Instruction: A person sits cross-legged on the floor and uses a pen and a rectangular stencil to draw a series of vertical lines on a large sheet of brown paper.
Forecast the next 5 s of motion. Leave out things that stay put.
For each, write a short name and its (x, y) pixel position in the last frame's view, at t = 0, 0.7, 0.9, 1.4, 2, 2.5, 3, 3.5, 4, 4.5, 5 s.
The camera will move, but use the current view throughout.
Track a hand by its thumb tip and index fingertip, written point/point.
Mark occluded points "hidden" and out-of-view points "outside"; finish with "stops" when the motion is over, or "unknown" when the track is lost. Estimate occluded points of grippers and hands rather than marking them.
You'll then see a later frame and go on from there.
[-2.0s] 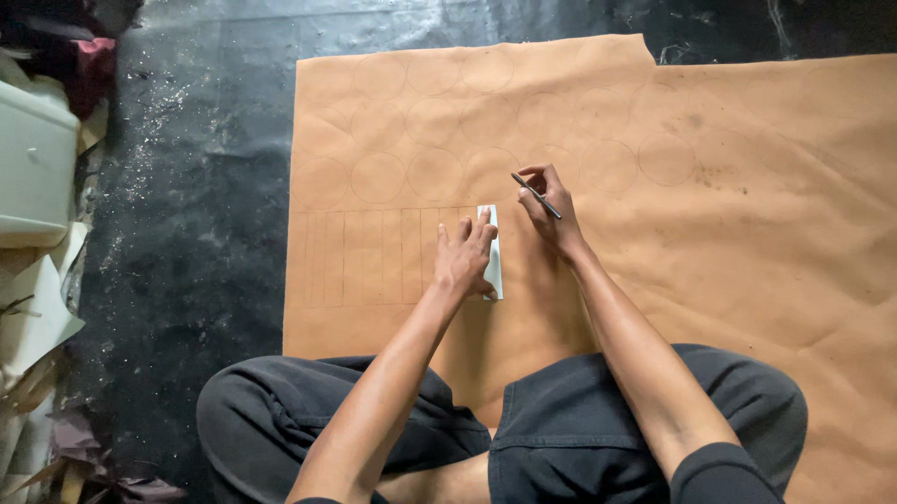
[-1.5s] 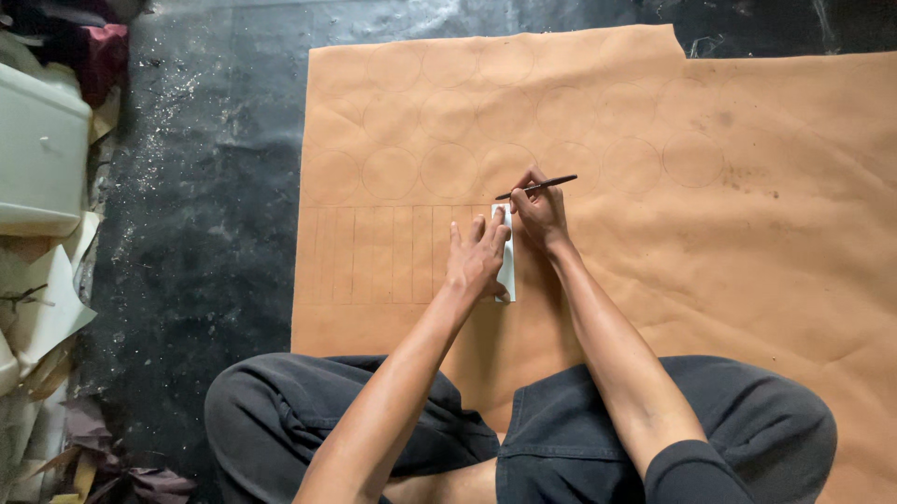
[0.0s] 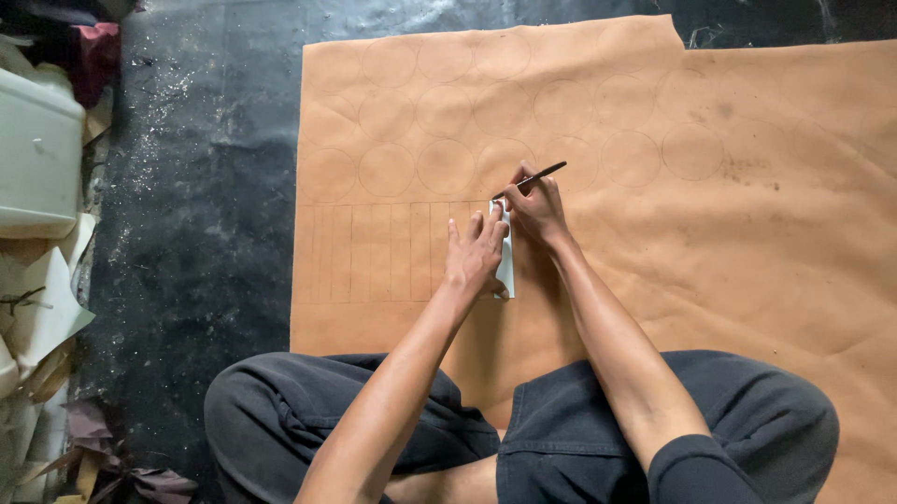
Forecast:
black pen: (530, 179) (533, 175) (537, 174) (544, 177) (536, 196) (536, 206) (537, 201) (537, 221) (536, 227) (536, 258) (537, 266)
left hand: (504, 298)/(503, 230) (502, 297)/(501, 240) (503, 297)/(501, 240) (506, 298)/(505, 222) (504, 298)/(508, 213) (499, 292)/(508, 212) (499, 286)/(508, 214) (497, 274)/(508, 214) (491, 254)/(511, 217) stops
right hand: (506, 191)/(510, 193) (509, 187)/(514, 191) (514, 185)/(517, 191) (521, 189)/(525, 193) (518, 199)/(521, 201) (519, 206)/(521, 209) (518, 202)/(520, 207) (518, 223)/(521, 228) (518, 229)/(523, 234) (520, 260)/(525, 264) (520, 268)/(527, 273)

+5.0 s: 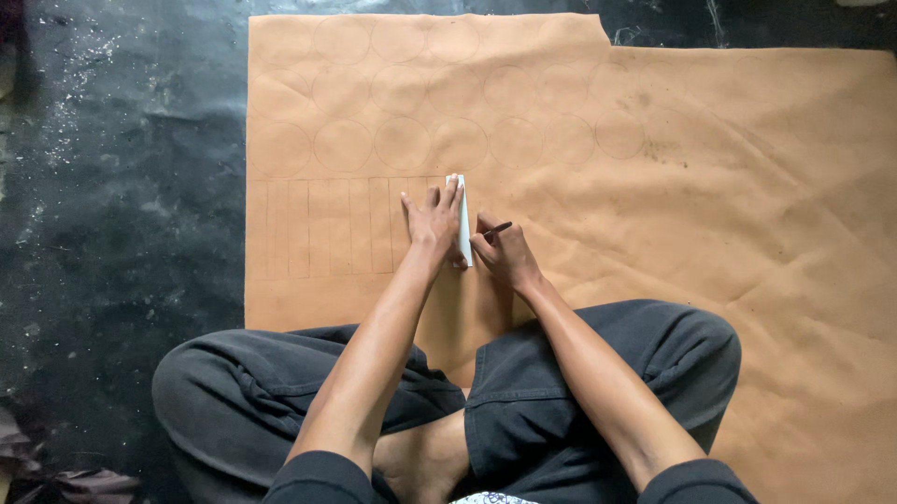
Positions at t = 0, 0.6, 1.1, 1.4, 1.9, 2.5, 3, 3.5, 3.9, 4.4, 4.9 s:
black pen: (492, 232) (492, 247) (492, 250) (491, 252) (482, 257) (487, 256) (494, 255) (500, 253) (511, 229) (481, 234) (498, 221)
left hand: (449, 220)/(468, 186) (457, 254)/(460, 188) (448, 219)/(460, 187) (457, 242)/(462, 188) (459, 258)/(458, 189) (464, 263)/(461, 190) (468, 266)/(460, 191) (468, 269)/(461, 192) (467, 265)/(460, 185) (448, 243)/(437, 180) (391, 211)/(362, 185)
right hand: (477, 235)/(483, 240) (477, 253)/(484, 256) (476, 257)/(482, 259) (471, 263)/(476, 268) (464, 263)/(464, 267) (463, 264)/(467, 268) (475, 263)/(477, 265) (481, 260)/(486, 262) (500, 226)/(487, 220) (470, 242)/(461, 222) (478, 239)/(475, 209)

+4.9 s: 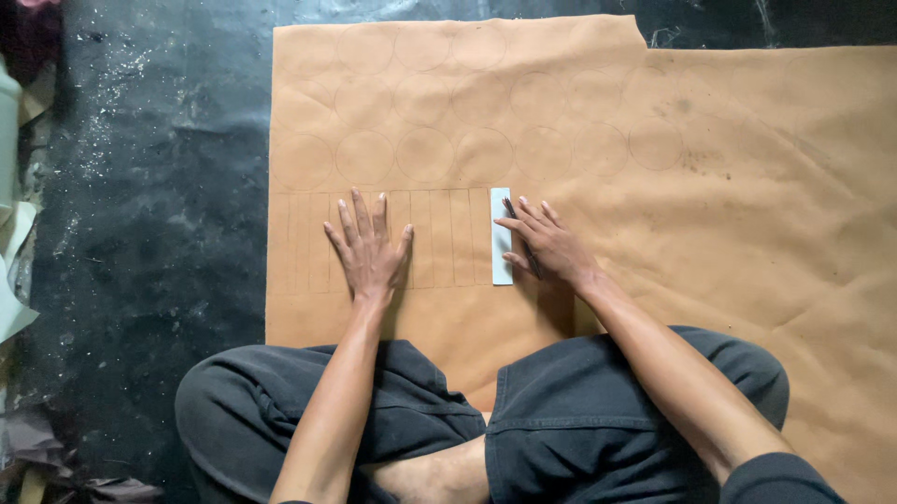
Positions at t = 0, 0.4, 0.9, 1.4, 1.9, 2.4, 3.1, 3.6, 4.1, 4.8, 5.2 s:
black pen: (523, 237) (525, 238) (522, 236) (523, 236) (527, 238) (524, 236) (523, 235) (524, 235) (523, 237) (538, 162) (525, 152)
left hand: (412, 227)/(383, 200) (410, 226)/(383, 199) (408, 227)/(382, 197) (496, 270)/(492, 199) (500, 279)/(502, 203) (496, 276)/(497, 208) (496, 277)/(492, 225) (496, 278)/(492, 225) (502, 279)/(498, 224) (506, 282)/(506, 202) (503, 281)/(504, 202)
right hand: (501, 255)/(499, 224) (505, 257)/(498, 231) (504, 256)/(497, 232) (504, 256)/(498, 231) (504, 256)/(499, 231) (504, 256)/(498, 231) (505, 256)/(498, 230) (505, 255)/(498, 230) (506, 256)/(499, 231) (524, 165)/(515, 141) (505, 157)/(499, 166)

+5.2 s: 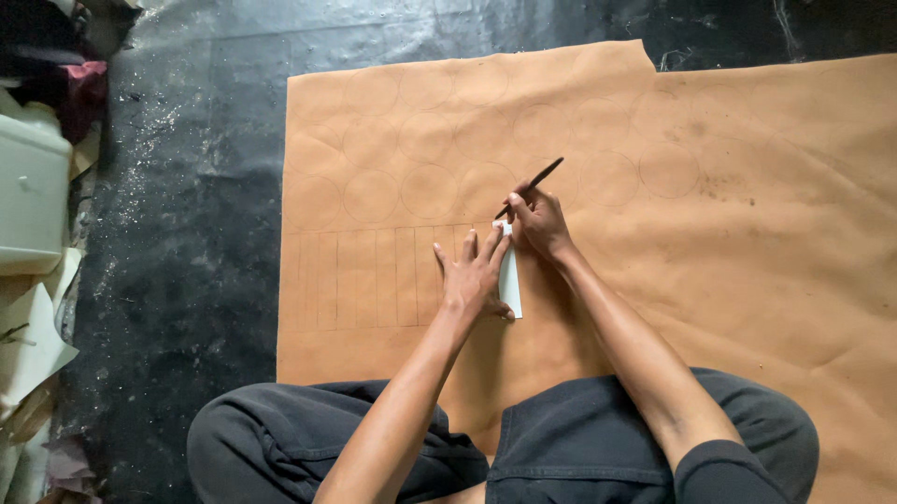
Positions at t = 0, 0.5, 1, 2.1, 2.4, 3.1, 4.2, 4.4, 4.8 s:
black pen: (528, 188) (527, 194) (527, 195) (532, 196) (535, 195) (539, 193) (553, 221) (550, 224) (540, 225)
right hand: (508, 194)/(502, 202) (502, 208)/(507, 209) (503, 209)/(508, 210) (506, 211)/(512, 211) (511, 209)/(515, 209) (517, 209)/(521, 210) (529, 235)/(533, 241) (526, 238)/(531, 243) (521, 243)/(526, 244)

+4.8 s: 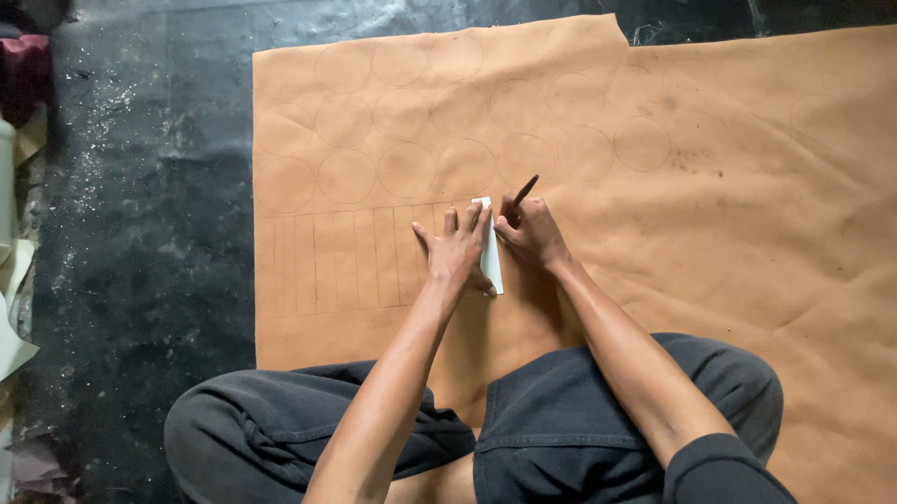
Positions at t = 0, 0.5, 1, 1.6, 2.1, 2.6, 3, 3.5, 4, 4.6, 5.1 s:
black pen: (517, 200) (515, 194) (519, 186) (517, 185) (520, 193) (521, 194) (520, 209) (521, 223) (521, 233) (518, 255) (516, 260)
left hand: (489, 290)/(489, 209) (489, 292)/(486, 208) (488, 292)/(487, 208) (488, 293)/(486, 208) (486, 290)/(487, 208) (486, 291)/(488, 210) (487, 290)/(486, 210) (485, 286)/(487, 210) (481, 272)/(486, 210) (484, 286)/(486, 209) (489, 290)/(486, 208)
right hand: (499, 219)/(504, 220) (496, 212)/(502, 213) (498, 198)/(502, 201) (498, 192)/(502, 195) (499, 199)/(501, 203) (499, 199)/(501, 202) (501, 219)/(503, 221) (502, 235)/(505, 237) (502, 243)/(507, 246) (503, 272)/(507, 274) (501, 277)/(507, 280)

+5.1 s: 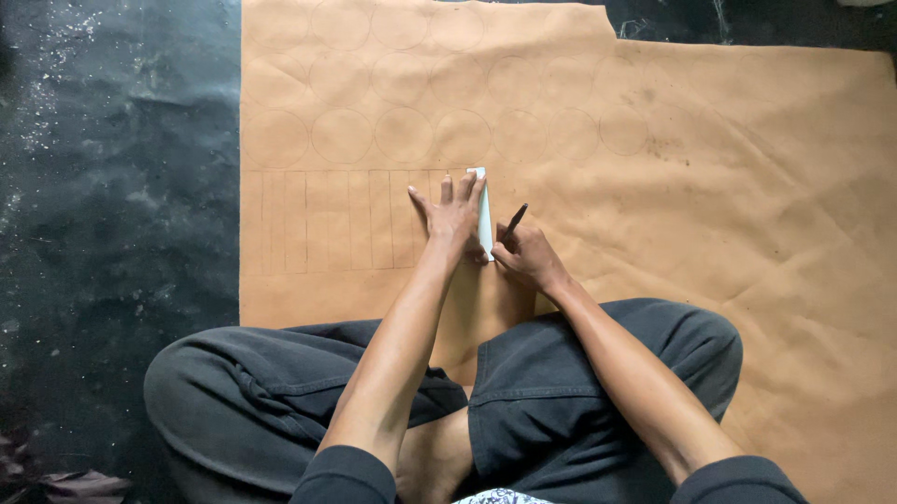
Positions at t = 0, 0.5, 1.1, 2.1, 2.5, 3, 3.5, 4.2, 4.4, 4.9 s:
black pen: (510, 228) (515, 228) (511, 241) (519, 258) (517, 259) (519, 258) (525, 255) (536, 253) (525, 249) (502, 250)
left hand: (482, 256)/(484, 177) (484, 260)/(484, 178) (487, 259)/(482, 180) (488, 263)/(483, 182) (486, 261)/(481, 183) (487, 262)/(482, 183) (485, 262)/(483, 182) (485, 264)/(483, 183) (485, 261)/(481, 177) (475, 229)/(461, 183)
right hand: (495, 244)/(500, 247) (497, 246)/(502, 245) (495, 251)/(501, 226) (489, 264)/(488, 264) (487, 265)/(486, 264) (495, 263)/(494, 263) (501, 262)/(500, 265) (510, 256)/(510, 260) (514, 248)/(499, 232) (490, 252)/(480, 235)

